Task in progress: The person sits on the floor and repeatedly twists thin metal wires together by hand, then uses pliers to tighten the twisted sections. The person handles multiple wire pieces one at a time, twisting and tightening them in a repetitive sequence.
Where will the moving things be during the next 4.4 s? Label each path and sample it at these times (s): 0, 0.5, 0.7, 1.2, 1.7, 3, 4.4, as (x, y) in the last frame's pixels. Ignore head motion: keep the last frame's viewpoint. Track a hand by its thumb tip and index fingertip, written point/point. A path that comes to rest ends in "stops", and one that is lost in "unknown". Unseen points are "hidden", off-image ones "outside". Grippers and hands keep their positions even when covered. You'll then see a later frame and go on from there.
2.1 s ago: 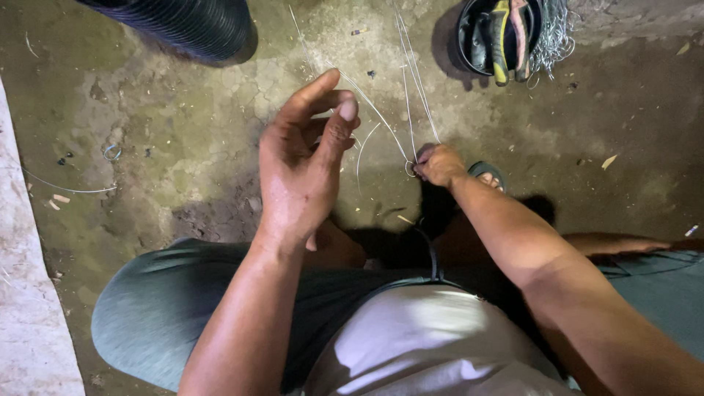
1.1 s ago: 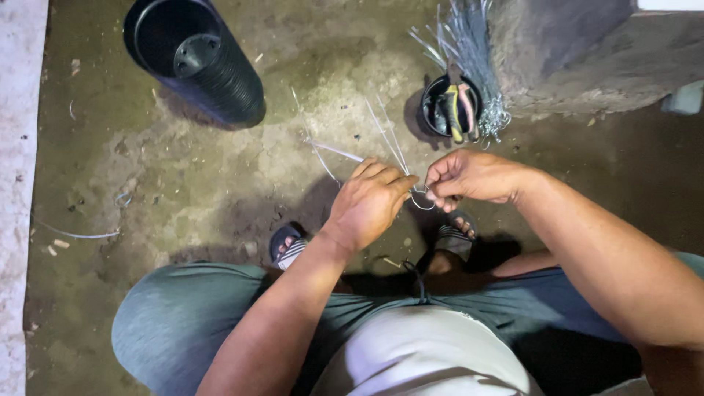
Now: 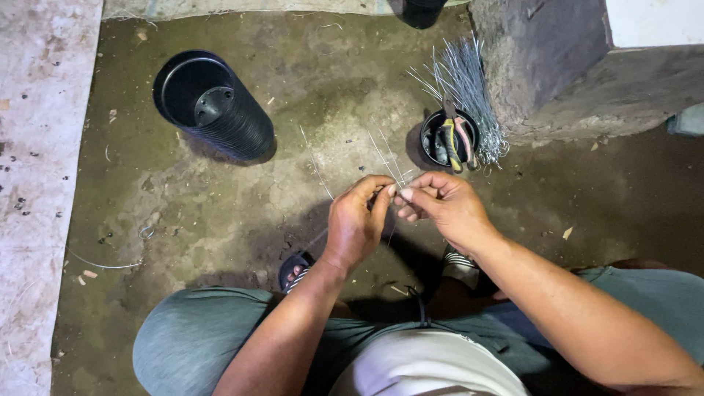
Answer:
thin metal wire with looped end: (396, 187) (403, 198) (404, 193) (405, 182) (405, 184) (411, 192) (408, 195)
left hand: (391, 189)/(390, 181) (399, 196)/(402, 192) (401, 197)/(402, 193) (398, 195)/(399, 181) (399, 194)/(401, 182) (405, 202)/(408, 193) (405, 204)/(409, 197)
right hand: (409, 190)/(404, 191) (416, 185)/(411, 185) (420, 182)/(416, 183) (425, 177)/(423, 181) (425, 183)/(421, 183) (446, 171)/(435, 176) (429, 186)/(426, 186)

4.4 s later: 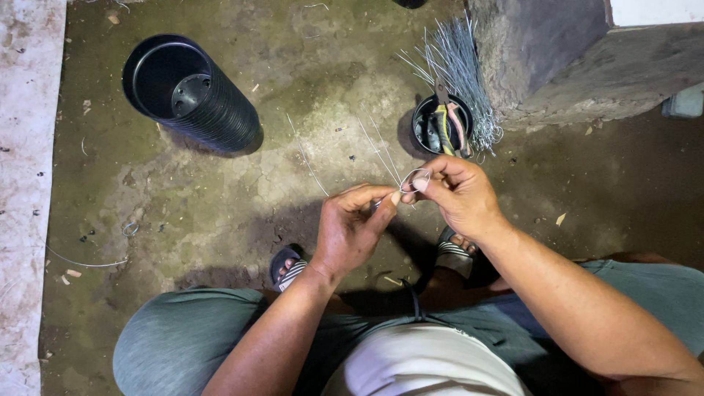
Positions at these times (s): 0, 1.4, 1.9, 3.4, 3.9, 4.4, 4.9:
left hand: (395, 202)/(399, 194) (382, 196)/(381, 187) (392, 211)/(393, 202) (397, 210)/(402, 201) (390, 198)/(391, 190) (391, 201)/(393, 193) (391, 208)/(391, 206)
right hand: (420, 181)/(417, 182) (395, 205)/(395, 197) (398, 200)/(398, 192) (417, 196)/(413, 198) (406, 206)/(404, 198) (415, 211)/(406, 200) (404, 210)/(405, 205)

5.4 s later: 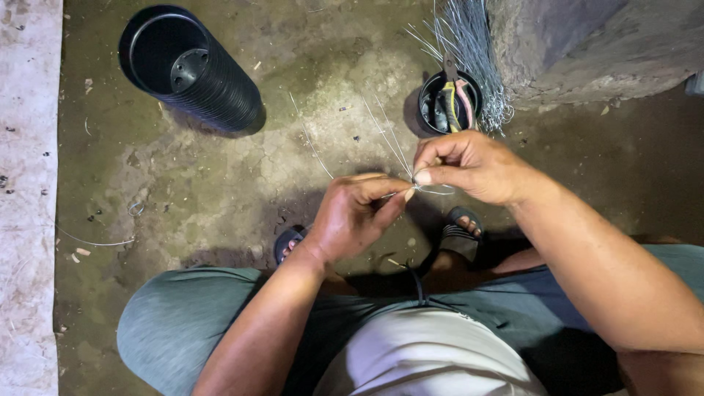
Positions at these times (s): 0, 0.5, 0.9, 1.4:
thin metal wire with looped end: (414, 186) (408, 175) stops
left hand: (403, 198)/(410, 187) (398, 185)/(403, 176) stops

